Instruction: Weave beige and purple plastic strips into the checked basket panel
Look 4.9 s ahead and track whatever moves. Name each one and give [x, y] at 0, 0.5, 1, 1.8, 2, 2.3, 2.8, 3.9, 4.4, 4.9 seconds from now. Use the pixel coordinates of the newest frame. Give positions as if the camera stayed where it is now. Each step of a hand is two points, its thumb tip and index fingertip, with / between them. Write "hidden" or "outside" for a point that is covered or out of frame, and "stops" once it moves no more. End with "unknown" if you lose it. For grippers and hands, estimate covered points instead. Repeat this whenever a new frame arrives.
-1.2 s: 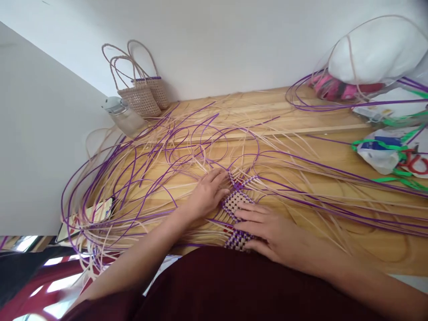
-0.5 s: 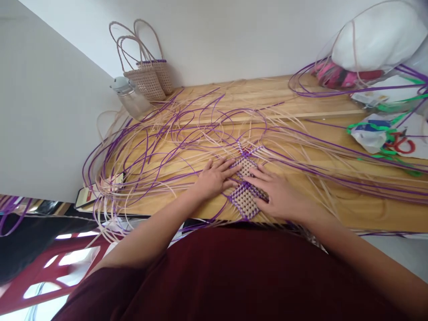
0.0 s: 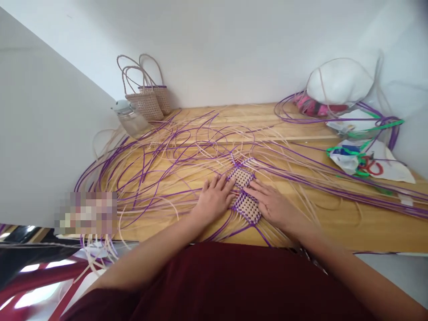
checked beige and purple woven panel: [243, 191] [240, 199] [240, 199] [242, 197] [241, 194] stops
long purple plastic strip: hidden hidden hidden [250, 145] [242, 145] [251, 145] [243, 159] [245, 158] [249, 148] [262, 155]
left hand: [234, 195]/[234, 180] [232, 162]/[231, 166] [220, 159]/[219, 160] [224, 155]/[222, 161] [230, 155]/[228, 164] [237, 162]/[232, 165] [243, 167]/[239, 167] [244, 162]/[241, 160] stops
right hand: [260, 201]/[245, 190] [239, 215]/[230, 195] [241, 216]/[231, 198] [248, 140]/[255, 154] [242, 143]/[249, 153] [250, 142]/[257, 151] [246, 157]/[246, 162] [243, 162]/[244, 163] [254, 149]/[250, 147] unknown

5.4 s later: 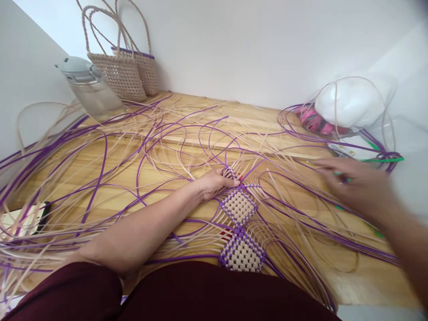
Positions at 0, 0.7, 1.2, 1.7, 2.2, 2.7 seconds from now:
long purple plastic strip: [294, 196] [263, 192] [249, 193] [241, 198] [236, 248] [243, 184]
right hand: [297, 174]/[286, 169] [256, 184]/[252, 193] [245, 187]/[238, 185] [235, 188]/[230, 185] [257, 269]/[240, 257] [243, 181]/[243, 182]

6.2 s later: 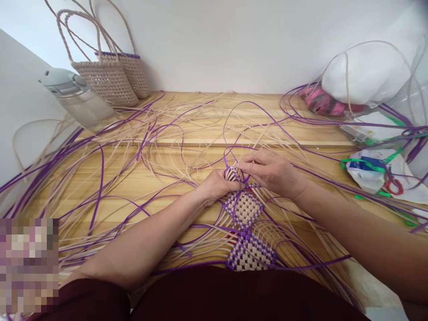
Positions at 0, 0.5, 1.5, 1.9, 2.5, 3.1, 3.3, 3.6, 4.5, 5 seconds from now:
long purple plastic strip: [239, 162] [246, 171] [248, 177] [249, 184] [246, 189] [250, 188] [250, 190] [250, 191] [242, 187] [245, 179]
left hand: [248, 188]/[242, 183] [250, 188]/[242, 183] [249, 190]/[245, 183] [250, 189]/[246, 178] [247, 183]/[234, 187] [251, 184]/[238, 185] [249, 185]/[236, 187] [250, 185]/[238, 186] stops
right hand: [249, 170]/[237, 168] [249, 170]/[246, 172] [249, 170]/[243, 169] [255, 189]/[254, 189] [250, 193]/[249, 196] [250, 189]/[251, 197] [249, 193]/[251, 200] [254, 195]/[253, 197] [250, 189]/[246, 186] [247, 178]/[249, 183]

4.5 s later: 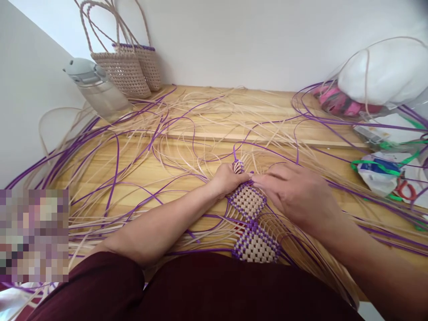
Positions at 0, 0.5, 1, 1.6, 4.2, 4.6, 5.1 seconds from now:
long purple plastic strip: [253, 179] [255, 173] [257, 171] [254, 181] [249, 149] [247, 133] [207, 104]
right hand: [261, 182]/[256, 179] [256, 172]/[258, 178] [263, 167]/[263, 167] [257, 186]/[257, 186] [248, 158]/[258, 159] [245, 144]/[255, 144] [244, 116]/[252, 123]

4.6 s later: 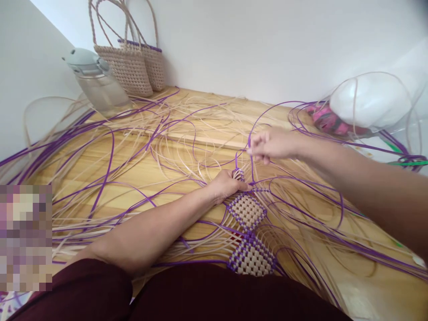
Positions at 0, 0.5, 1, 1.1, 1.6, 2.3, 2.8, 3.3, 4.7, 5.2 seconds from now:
long purple plastic strip: [250, 143] [213, 111] [258, 56] [277, 87] [254, 167] [249, 172] [247, 185] [245, 182] [243, 193] [244, 194]
left hand: [256, 189]/[247, 184] [255, 189]/[248, 185] [257, 190]/[248, 187] [257, 189]/[248, 187] [258, 192]/[253, 184] [257, 184]/[250, 176] [252, 183]/[246, 180] [246, 185]/[244, 179] [254, 187]/[246, 184] [256, 186]/[246, 188]
right hand: [247, 153]/[256, 154] [248, 126]/[255, 133] [289, 14]/[263, 40] [267, 38]/[259, 67] [246, 175]/[240, 179] [239, 171]/[238, 176] [250, 188]/[249, 187] [251, 191]/[245, 187] [246, 206]/[240, 204] [246, 201]/[246, 205]

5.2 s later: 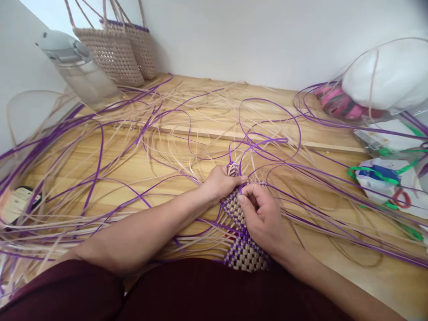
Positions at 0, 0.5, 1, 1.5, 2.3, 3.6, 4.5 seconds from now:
checked beige and purple woven panel: [242, 229] [244, 228] [246, 231] [247, 229] [247, 229] [242, 242] [238, 294]
long purple plastic strip: [240, 189] [243, 188] [251, 178] [288, 166] [255, 177] hidden hidden
right hand: [241, 196]/[241, 200] [242, 196]/[242, 198] [262, 177]/[253, 175] [295, 162]/[301, 165] [258, 173]/[258, 176] [263, 301]/[256, 263] outside/[223, 304]

